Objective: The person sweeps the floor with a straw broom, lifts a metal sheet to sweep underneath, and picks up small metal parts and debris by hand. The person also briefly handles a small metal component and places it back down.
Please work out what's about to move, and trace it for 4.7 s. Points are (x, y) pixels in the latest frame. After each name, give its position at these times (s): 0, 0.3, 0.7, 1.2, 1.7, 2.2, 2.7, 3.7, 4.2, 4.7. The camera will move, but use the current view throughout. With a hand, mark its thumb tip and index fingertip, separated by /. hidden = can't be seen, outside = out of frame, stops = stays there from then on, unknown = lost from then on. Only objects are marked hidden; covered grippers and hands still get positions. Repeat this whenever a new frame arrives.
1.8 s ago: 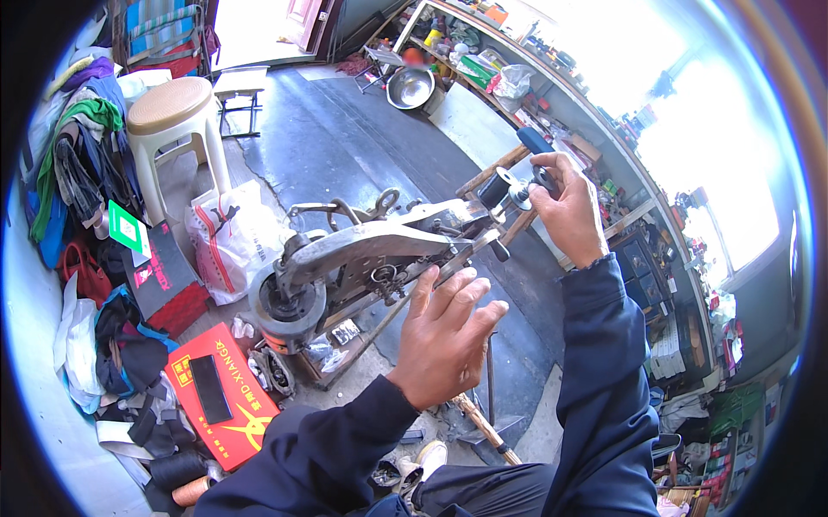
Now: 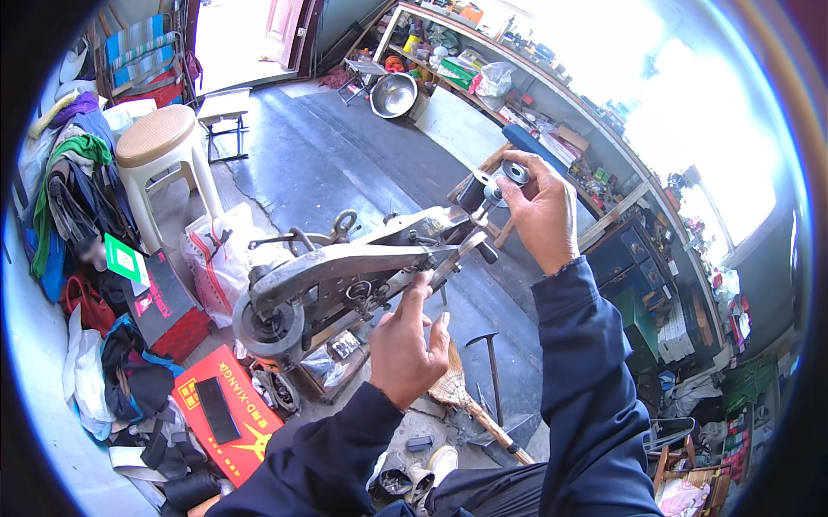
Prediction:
metal thread spool: (507, 182) (492, 206) stops
small tan jar: hidden hidden hidden (363, 318) (363, 318) (359, 315) (378, 361) (373, 386) stops
open can with dark contents: hidden hidden hidden (345, 290) (345, 290) (345, 290) (345, 290) (335, 290) (403, 320) (356, 416)
left hand: (441, 322)/(426, 275) (438, 320)/(425, 273) (425, 336)/(433, 315) (412, 422)/(400, 422) (385, 397)/(383, 383) (358, 319)/(350, 298) (369, 372)/(373, 359) (347, 301)/(329, 292) (393, 341)/(387, 340) (355, 430)/(347, 428)
right hand: (504, 181)/(504, 158) (488, 204)/(497, 183) (514, 306)/(528, 275) (500, 415)/(499, 401) (534, 437)/(533, 418) (529, 434)/(524, 412) (528, 432)/(522, 411) (526, 424)/(521, 403) (528, 424)/(523, 404) (530, 430)/(529, 413)

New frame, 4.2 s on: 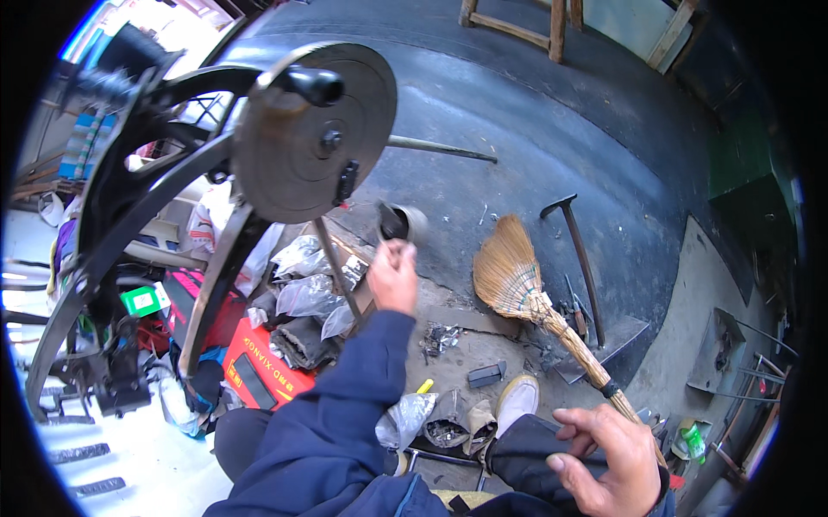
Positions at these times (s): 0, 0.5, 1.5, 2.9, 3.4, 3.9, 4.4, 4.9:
straw broom: (554, 322) (554, 322) (554, 322) (506, 237) (539, 276) (489, 239) (497, 202) (558, 250)
open can with dark contents: (400, 224) (384, 359) hidden (373, 356) stops
left hand: (410, 251)/(404, 250) (398, 370)/(391, 367) (409, 249)/(399, 243) (345, 463)/(354, 455) (385, 475)/(396, 463) (392, 484)/(405, 473) (403, 493)/(416, 481) (406, 495)/(421, 487)
right hand: (556, 458)/(556, 415) (569, 456)/(578, 421) (618, 409)/(609, 398) (530, 299)/(519, 258) (547, 351)/(519, 311) (462, 294)/(435, 259) (430, 261)/(402, 225) (558, 351)/(522, 306)

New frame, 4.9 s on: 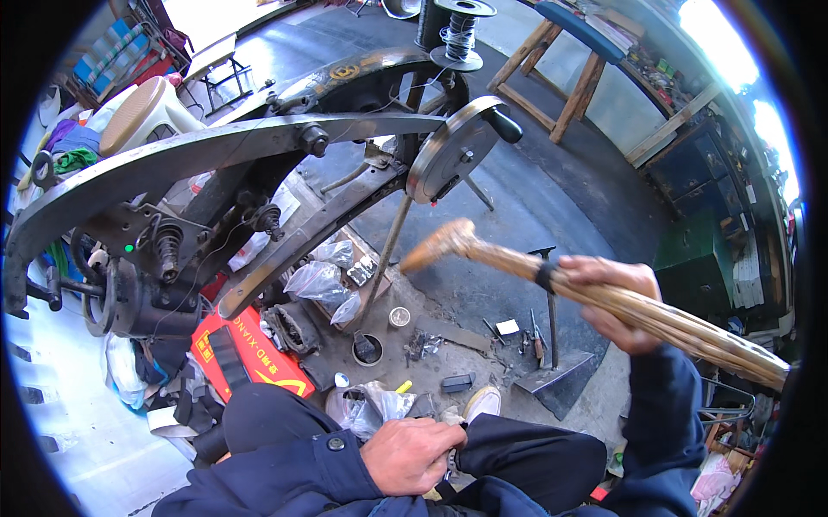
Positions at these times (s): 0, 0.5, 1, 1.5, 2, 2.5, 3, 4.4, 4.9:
straw broom: (549, 277) (547, 316) (510, 274) (540, 242) (592, 308) (588, 333) (558, 334) (581, 329) (592, 332)
small metal part: hidden hidden hidden hidden hidden hidden hidden (420, 390) (442, 402)
left hand: (443, 455)/(460, 444) (442, 458)/(458, 444) (446, 456)/(462, 445) (445, 461)/(461, 447) (443, 464)/(461, 452) (440, 467)/(458, 453) (432, 463)/(448, 453) (415, 396)/(427, 363) (442, 401)/(443, 401)
right hand: (583, 308)/(569, 278) (578, 345)/(565, 318) (522, 301)/(510, 272) (550, 271)/(543, 242) (622, 338)/(616, 312) (612, 365)/(609, 337) (581, 375)/(576, 349) (618, 372)/(621, 353) (632, 360)/(631, 347)

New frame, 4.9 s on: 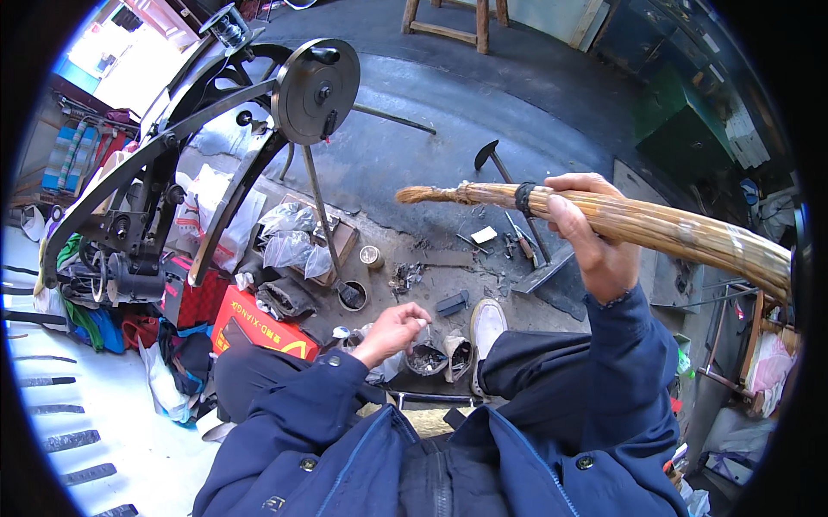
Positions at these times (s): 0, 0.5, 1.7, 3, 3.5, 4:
straw broom: (543, 203) (542, 200) (573, 191) (500, 303) (507, 299) (506, 299)
long flat metal strip: (437, 258) (437, 258) (435, 252) (540, 188) (588, 247) (601, 234)
left hand: (424, 322)/(428, 322) (459, 305)/(456, 291) (429, 245)/(427, 240) (495, 235)/(498, 215) (487, 302)/(516, 279) (498, 314)/(515, 276)
right hand: (554, 200)/(554, 188) (590, 203)/(583, 183) (618, 206)/(613, 185) (582, 204)/(577, 219) (600, 264)/(596, 276) (617, 264)/(614, 276)

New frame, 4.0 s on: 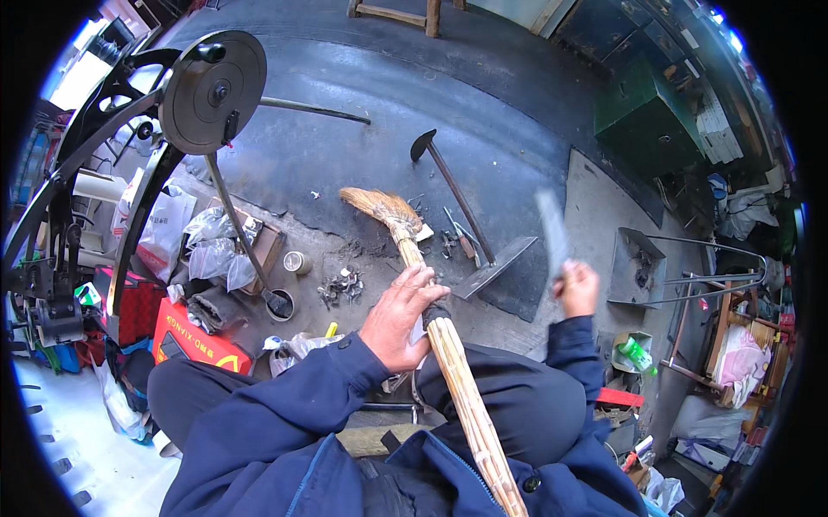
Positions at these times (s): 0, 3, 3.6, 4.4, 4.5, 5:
straw broom: (435, 315) (439, 309) (439, 309) (463, 255) (458, 229) (470, 186)
long flat metal strip: (552, 233) (539, 285) hidden hidden hidden hidden
left hand: (428, 330)/(445, 289) (394, 377)/(397, 350) (423, 380)/(427, 323) (449, 309)/(438, 235) (445, 280)/(432, 215) (312, 205)/(301, 210)
right hand: (570, 266)/(567, 279) (547, 315)/(548, 321) (575, 348)/(578, 344) (464, 314)/(474, 254) (465, 277)/(477, 227) (541, 190)/(537, 160)

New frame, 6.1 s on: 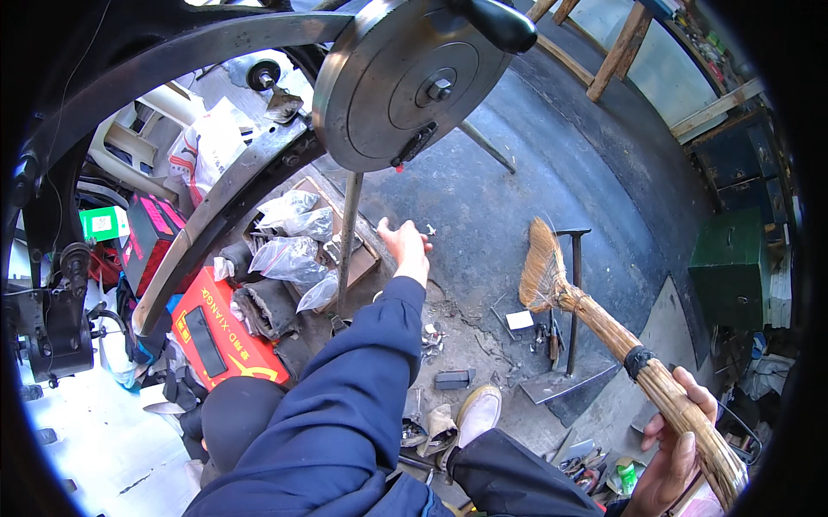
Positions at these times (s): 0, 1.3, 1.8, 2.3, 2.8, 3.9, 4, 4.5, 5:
straw broom: (634, 358) (638, 365) (662, 381) (487, 321) (412, 320) (424, 320) (425, 321) (421, 318) (423, 328)
iron shoe last on metal plate base: (576, 317) (576, 317) (576, 317) (576, 317) (576, 317) (589, 407) (588, 408) (573, 430) (594, 433)
left hand: (409, 223)/(387, 217) (422, 271)/(404, 259) (466, 335)/(468, 331) (549, 374)/(565, 327) (426, 380)/(434, 345) (402, 394)/(407, 348) (409, 395)/(412, 349) (415, 395)/(414, 343) (418, 404)/(415, 347)
right hand: (687, 430)/(687, 375) (680, 437)/(688, 384) (675, 417)/(693, 389) (555, 451)/(600, 419) (618, 369)/(627, 352) (544, 415)/(545, 416) (546, 418)/(544, 420) (542, 424)/(541, 426) (551, 374)/(572, 361)

